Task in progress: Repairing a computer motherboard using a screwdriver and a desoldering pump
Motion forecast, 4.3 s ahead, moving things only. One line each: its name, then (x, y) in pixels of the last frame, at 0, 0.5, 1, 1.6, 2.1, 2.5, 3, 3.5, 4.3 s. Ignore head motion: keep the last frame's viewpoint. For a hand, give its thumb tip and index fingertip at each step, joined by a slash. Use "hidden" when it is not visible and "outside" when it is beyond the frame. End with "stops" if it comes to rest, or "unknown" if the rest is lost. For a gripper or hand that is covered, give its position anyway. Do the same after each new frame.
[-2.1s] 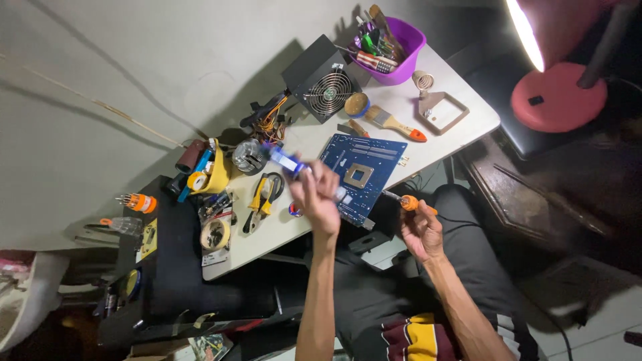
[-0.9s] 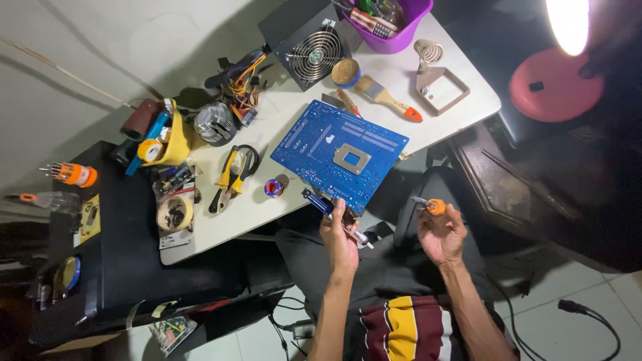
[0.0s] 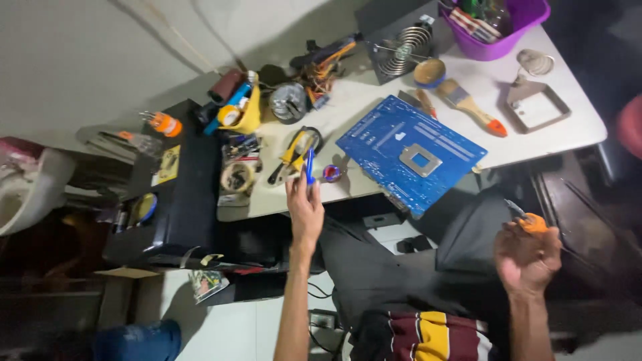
blue computer motherboard: (411, 153) (411, 153) (411, 153) (409, 160) (404, 143) (397, 125) (409, 104) (424, 65) (430, 133)
orange-handled soldering iron: (532, 224) (528, 225) (527, 226) (516, 205) (530, 216) (531, 219) (534, 220) (554, 219) (552, 221)
left hand: (317, 183)/(306, 169) (313, 174)/(312, 158) (379, 203)/(392, 219) (418, 186)/(408, 194) (411, 193)/(399, 204) (398, 185)/(385, 198) (420, 160)/(404, 177) (427, 137)/(399, 135) (400, 167)/(413, 161)
right hand: (555, 231)/(531, 221) (550, 231)/(534, 221) (548, 230)/(534, 222) (537, 209)/(523, 199) (552, 222)/(541, 211) (548, 225)/(543, 215) (550, 226)/(546, 216) (578, 232)/(568, 219) (575, 234)/(563, 219)

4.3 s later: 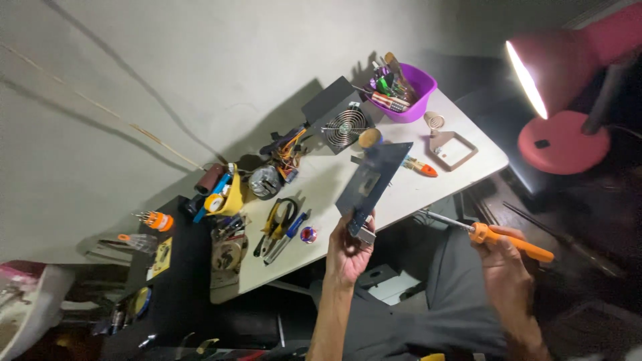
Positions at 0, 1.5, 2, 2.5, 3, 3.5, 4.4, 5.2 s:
blue computer motherboard: (370, 183) (335, 172) stops
orange-handled soldering iron: (483, 234) (387, 195) (379, 190) (376, 189) stops
left hand: (351, 214)/(362, 207) (301, 203)/(330, 185) (300, 201)/(329, 184) (302, 200)/(329, 184) (300, 201)/(328, 184) (299, 199)/(328, 183) stops
right hand: (503, 240)/(491, 230) (386, 203)/(389, 190) (377, 197)/(380, 186) (376, 198)/(377, 185) (373, 197)/(375, 185) (373, 196)/(375, 184) (375, 192)/(377, 183) (376, 191)/(376, 184)

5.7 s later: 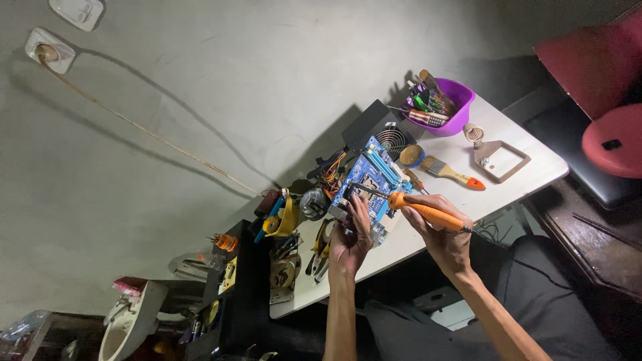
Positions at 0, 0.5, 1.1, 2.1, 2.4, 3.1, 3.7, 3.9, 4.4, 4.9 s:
left hand: (338, 214)/(365, 197) (340, 215)/(365, 197) (340, 214)/(365, 197) (339, 213)/(365, 197) (341, 215)/(366, 198) (343, 214)/(364, 199) (342, 232)/(387, 234) (355, 242)/(338, 240) (365, 218)/(346, 202) (357, 223)/(341, 207)
right hand: (405, 206)/(405, 198) (406, 205)/(406, 198) (406, 206)/(405, 198) (406, 206)/(406, 197) (404, 209)/(405, 198) (408, 199)/(409, 190) (413, 207)/(411, 196) (414, 208)/(411, 197) (418, 205)/(418, 197) (414, 217)/(414, 207)

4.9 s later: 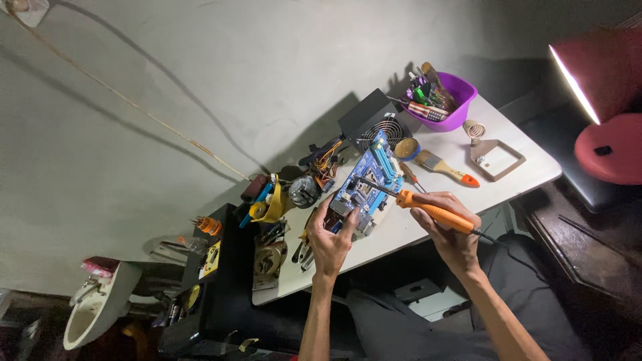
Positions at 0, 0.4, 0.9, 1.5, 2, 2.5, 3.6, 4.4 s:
blue computer motherboard: (368, 180) (383, 193) (410, 211) (424, 220) (425, 220) (428, 222) (435, 216) (425, 216)
blue and silver desoldering pump: (310, 259) (310, 259) (310, 259) (310, 259) (310, 259) (310, 259) (320, 237) (315, 220)
orange-handled soldering iron: (411, 201) (437, 222) (472, 249) (486, 260) (486, 261) (484, 261) (488, 257) (482, 257)
left hand: (355, 210)/(338, 193) (378, 227)/(361, 208) (419, 255)/(410, 235) (437, 273)/(441, 248) (441, 273)/(446, 251) (403, 280)/(395, 244) (331, 238)/(328, 228) (286, 205)/(311, 226)
right hand: (413, 208)/(415, 197) (446, 228)/(444, 218) (487, 255)/(479, 245) (501, 261)/(481, 252) (495, 263)/(480, 255) (495, 261)/(480, 255) (501, 259)/(485, 249) (495, 257)/(479, 251)

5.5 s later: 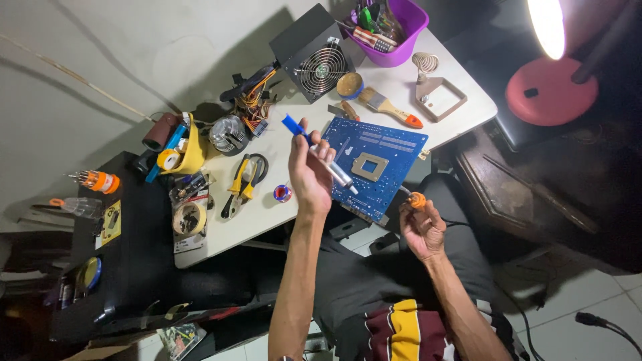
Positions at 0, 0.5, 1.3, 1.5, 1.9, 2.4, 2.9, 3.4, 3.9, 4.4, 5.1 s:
blue and silver desoldering pump: (321, 154) (337, 146) (348, 148) (348, 147) (346, 147) (344, 149) (346, 149) (347, 149) (348, 149) (348, 149) (313, 205)
left hand: (299, 136)/(303, 119) (318, 134)/(319, 115) (343, 142)/(339, 121) (340, 141)/(338, 119) (339, 141)/(335, 120) (340, 141)/(333, 120) (342, 141)/(335, 119) (341, 141)/(335, 119) (341, 143)/(339, 121) (344, 145)/(349, 130) (327, 201)/(326, 200)

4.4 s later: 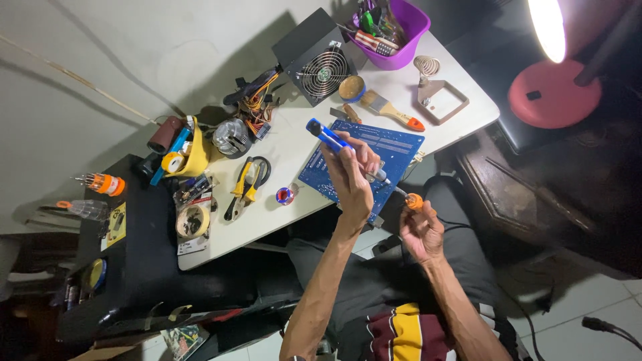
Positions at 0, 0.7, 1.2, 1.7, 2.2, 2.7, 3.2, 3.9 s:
blue computer motherboard: (363, 164) (362, 168) (363, 169) (359, 169) (355, 167) (356, 166) (357, 167) (339, 156)
blue and silver desoldering pump: (348, 152) (313, 208) (359, 234) (357, 231) (351, 228) (348, 231) (339, 227) (303, 202)
orange-handled soldering iron: (414, 202) (415, 205) (417, 206) (421, 208) (433, 207) (451, 201) stops
left hand: (345, 148)/(350, 133) (328, 204)/(327, 202) (357, 212)/(356, 223) (353, 208)/(353, 215) (352, 209)/(346, 216) (349, 216)/(343, 218) (348, 211)/(342, 218) (321, 186)/(316, 195)
right hand: (427, 200)/(421, 201) (428, 202)/(415, 199) (428, 204)/(417, 199) (432, 207)/(425, 204) (440, 205)/(437, 201) (459, 199)/(459, 195) (463, 201)/(463, 197) (465, 200)/(463, 198)

